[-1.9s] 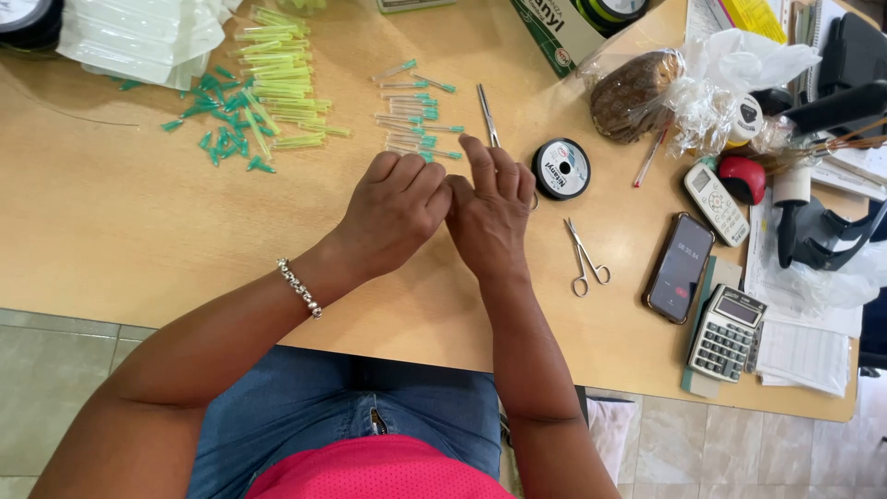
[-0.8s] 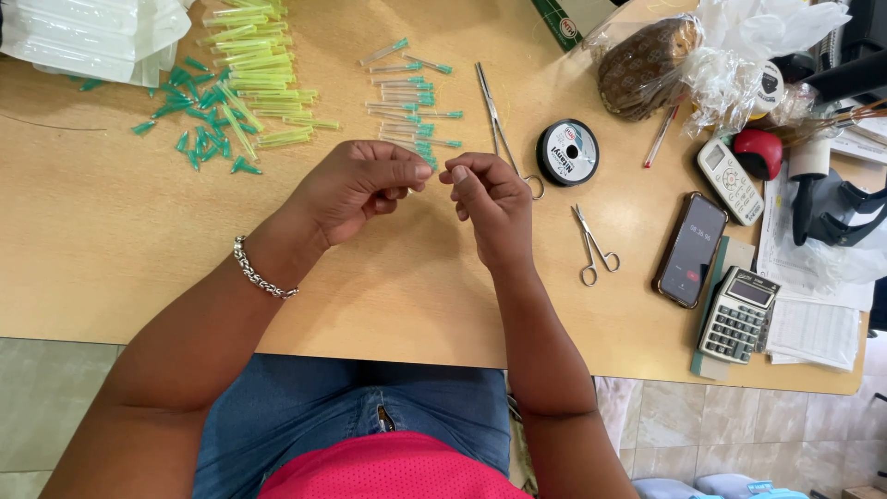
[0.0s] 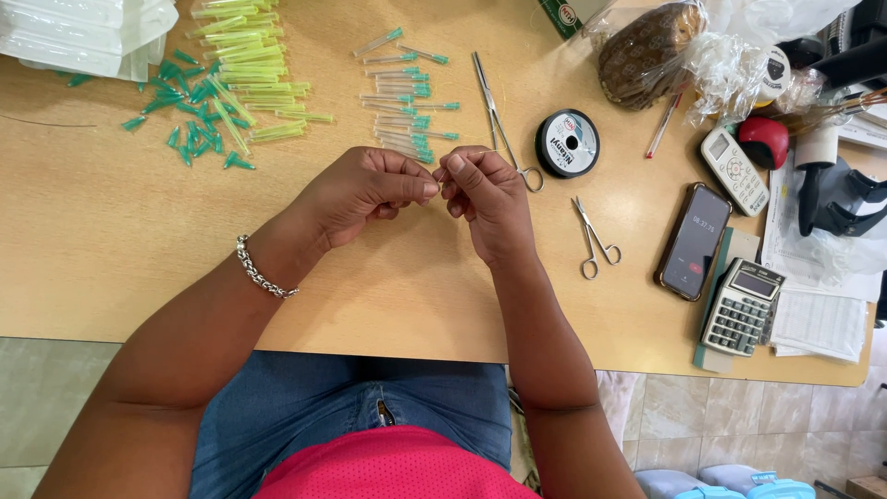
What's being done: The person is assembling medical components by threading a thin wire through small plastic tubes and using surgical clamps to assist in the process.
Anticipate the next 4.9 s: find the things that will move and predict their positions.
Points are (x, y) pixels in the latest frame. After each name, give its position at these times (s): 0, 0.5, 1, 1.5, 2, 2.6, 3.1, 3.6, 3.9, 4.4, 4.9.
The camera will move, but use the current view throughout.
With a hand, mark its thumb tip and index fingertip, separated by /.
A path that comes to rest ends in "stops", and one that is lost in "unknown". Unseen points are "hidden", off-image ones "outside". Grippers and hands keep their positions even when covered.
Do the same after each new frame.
long steel surgical clamp: (496, 121) (496, 121) (496, 121) (496, 121) (496, 121) (496, 124) (511, 141) (540, 229) (533, 251) (392, 168) (405, 160)
thin yellow thread: (441, 182) (438, 181) (438, 183) (439, 183) (430, 166) (342, 19) (359, 13) (375, 43) (409, 32) (398, 21) (427, 69)
thin metal needle: (437, 180) (434, 180) (434, 180) (435, 180) (426, 169) (341, 71) (350, 74) (370, 91) (383, 99) (375, 93) (400, 120)
left hand: (431, 194)/(431, 189) (430, 192)/(430, 187) (433, 192)/(432, 187) (432, 193)/(432, 186) (426, 179)/(424, 175) (341, 79)/(336, 86) (351, 85)/(348, 89) (373, 98)/(370, 99) (380, 109)/(381, 112) (373, 102)/(371, 100) (397, 128)/(395, 122)
right hand: (454, 157)/(448, 161) (448, 162)/(450, 167) (447, 162)/(448, 169) (450, 160)/(448, 168) (460, 165)/(443, 164) (491, 193)/(522, 171) (522, 207)/(538, 193) (549, 302)/(581, 266) (541, 376)/(518, 313) (458, 274)/(376, 256) (491, 244)/(398, 247)

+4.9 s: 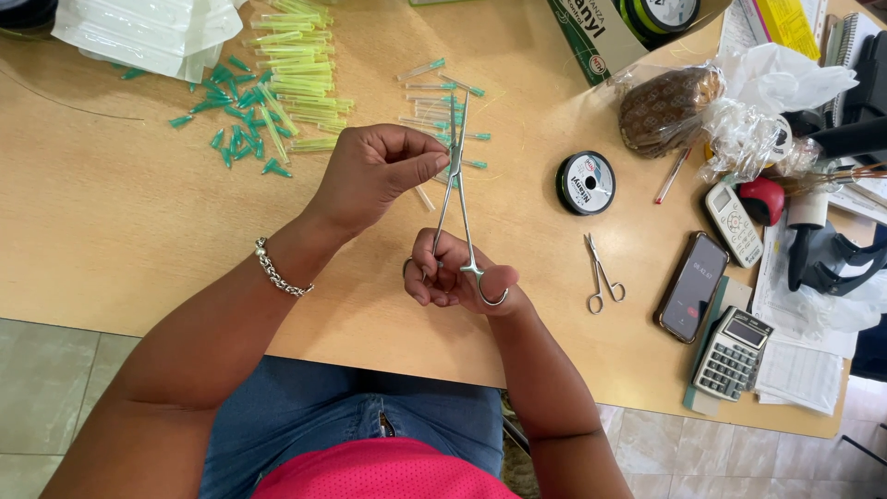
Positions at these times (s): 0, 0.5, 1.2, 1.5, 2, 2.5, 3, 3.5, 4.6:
thin yellow thread: (482, 108) (476, 105) (461, 84) (458, 76) (461, 67) (436, 74) (474, 95) (516, 139) (508, 132)
thin metal needle: (450, 151) (450, 152) (444, 146) (443, 145) (442, 145) (425, 119) (437, 136) (451, 157) (444, 151)
left hand: (446, 158)/(445, 152) (444, 163)/(445, 157) (433, 161)/(441, 151) (431, 159)/(439, 150) (433, 160)/(436, 150) (421, 134)/(422, 131) (436, 153)/(436, 143) (447, 171)/(449, 161) (432, 168)/(441, 152)
right hand: (524, 277)/(427, 269) (520, 278)/(430, 272) (518, 270)/(441, 272) (497, 264)/(450, 273) (494, 259)/(443, 269) (513, 278)/(413, 277) (539, 267)/(427, 279) (543, 263)/(432, 279) (525, 251)/(442, 276)

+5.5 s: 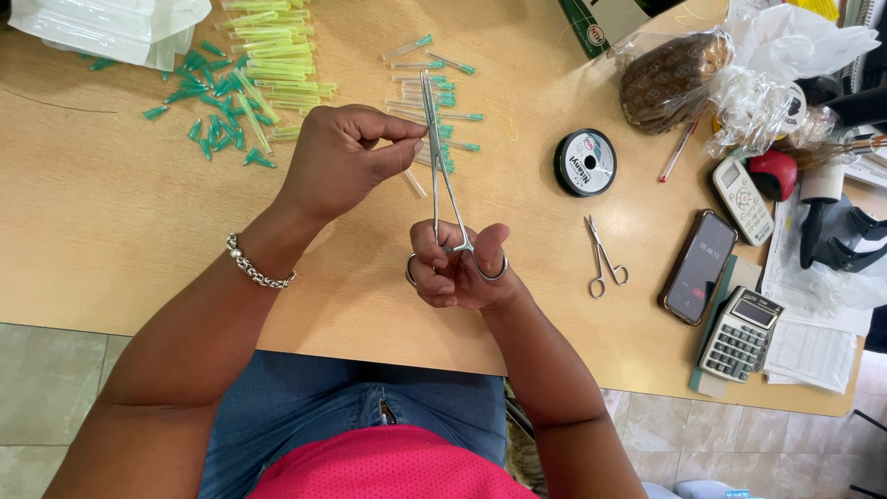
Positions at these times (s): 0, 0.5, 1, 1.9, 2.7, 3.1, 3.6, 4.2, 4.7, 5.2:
long steel surgical clamp: (441, 173) (440, 175) (440, 176) (440, 175) (512, 267) (519, 264) (586, 310) stops
thin yellow thread: (493, 105) (493, 107) (493, 108) (501, 113) (452, 85) (477, 113) (468, 142) (470, 138) (452, 172) (460, 149)
thin metal needle: (427, 130) (427, 132) (426, 132) (427, 132) (408, 111) (427, 131) (436, 148) (449, 181) hidden hidden
left hand: (415, 150)/(425, 131) (415, 153)/(425, 134) (411, 152)/(424, 132) (411, 150)/(422, 126) (401, 121)/(406, 106) (417, 142)/(419, 124) (432, 162)/(434, 138) (441, 195)/(444, 181) (429, 183)/(447, 185) (443, 135)/(457, 113)
right hand: (511, 227)/(439, 259) (514, 229)/(439, 261) (510, 230)/(438, 261) (505, 230)/(444, 262) (480, 322)/(503, 326) (500, 317)/(530, 309) (487, 167)/(479, 160) (473, 149)/(466, 159) (475, 160)/(454, 171) (464, 154)/(467, 153)

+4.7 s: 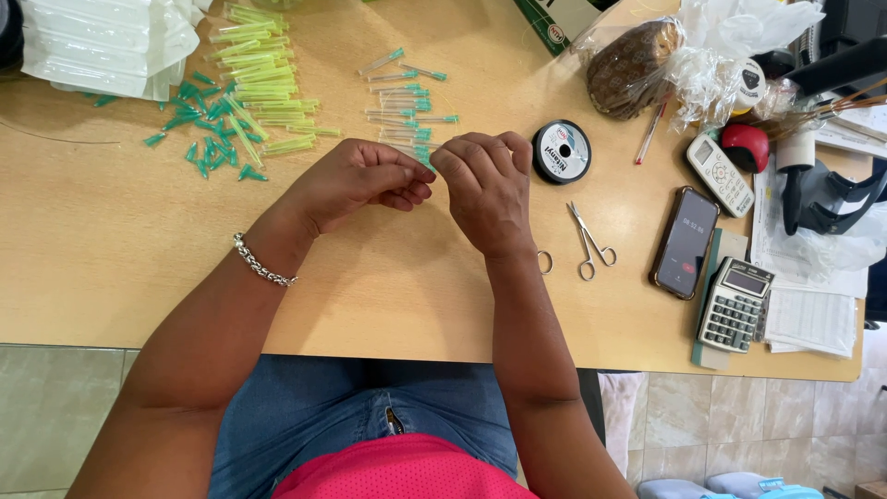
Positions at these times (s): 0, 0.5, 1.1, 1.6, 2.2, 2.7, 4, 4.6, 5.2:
thin yellow thread: (432, 165) (438, 143) (449, 158) (450, 159) (452, 177) (449, 177) (428, 148) (426, 153) (425, 163)
left hand: (413, 178)/(430, 178) (421, 131)/(432, 111) (429, 187)/(445, 168) (435, 178)/(449, 151) (433, 205)/(451, 182) (433, 201)/(449, 181) (415, 152)/(430, 145) (425, 158)/(434, 150) (428, 190)/(433, 178)
right hand: (451, 150)/(434, 163) (442, 148)/(445, 147) (454, 149)/(449, 147) (464, 150)/(454, 147) (456, 153)/(446, 153) (463, 150)/(457, 149) (446, 156)/(434, 157) (431, 171)/(424, 179) (428, 178)/(436, 136)

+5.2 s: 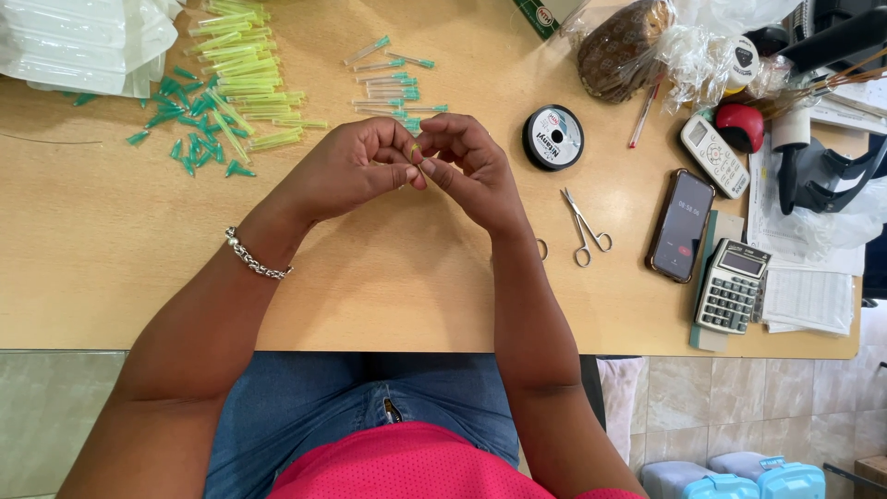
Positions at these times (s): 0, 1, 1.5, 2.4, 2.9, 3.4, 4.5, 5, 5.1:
left hand: (418, 177)/(424, 164) (415, 162)/(422, 138) (415, 151)/(415, 151) (417, 166)/(419, 126) (423, 159)/(421, 149) (402, 148)/(405, 149) (406, 153)/(402, 158) stops
right hand: (418, 165)/(425, 122) (426, 149)/(426, 152) (432, 142)/(433, 149) (437, 144)/(433, 149) (431, 143)/(433, 150) (406, 160)/(433, 115) (415, 153)/(413, 146) stops

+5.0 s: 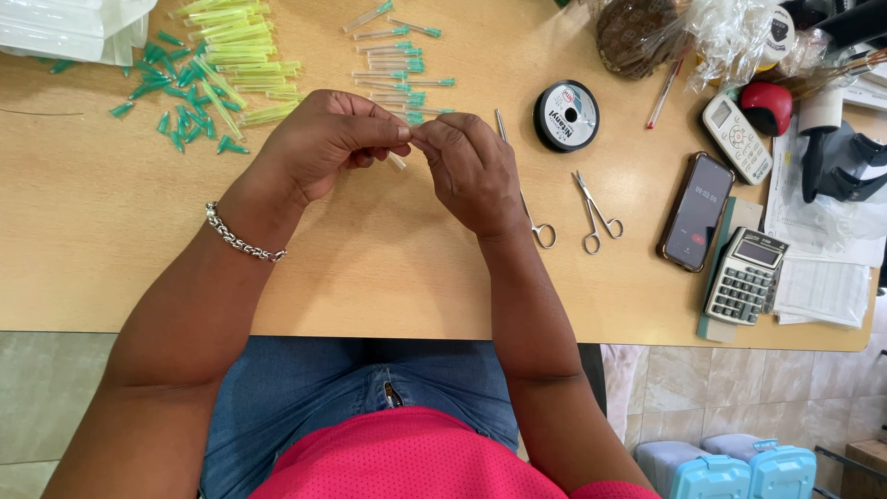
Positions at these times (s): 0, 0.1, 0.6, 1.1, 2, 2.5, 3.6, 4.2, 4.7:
thin yellow thread: (412, 134) (414, 134) (433, 128) (428, 127) (426, 128) (423, 128) (420, 136) (417, 131) (418, 139)
clear plastic needle cap: (396, 159) (396, 159) (392, 153) (394, 127) (400, 128) (403, 127) (404, 132) (399, 127) (411, 137)
left hand: (411, 132)/(406, 138) (412, 133)/(409, 138) (392, 151)/(389, 146) (404, 128)/(404, 127) (407, 135)/(410, 129) (409, 137)/(412, 128) (411, 138)/(417, 135) (418, 145)/(419, 131) (413, 145)/(407, 146)
right hand: (421, 133)/(418, 129) (425, 133)/(421, 130) (444, 123)/(441, 122) (436, 126)/(434, 124) (436, 125)/(436, 126) (435, 127)/(435, 127) (419, 140)/(425, 117) (435, 132)/(436, 113) (414, 154)/(421, 123)

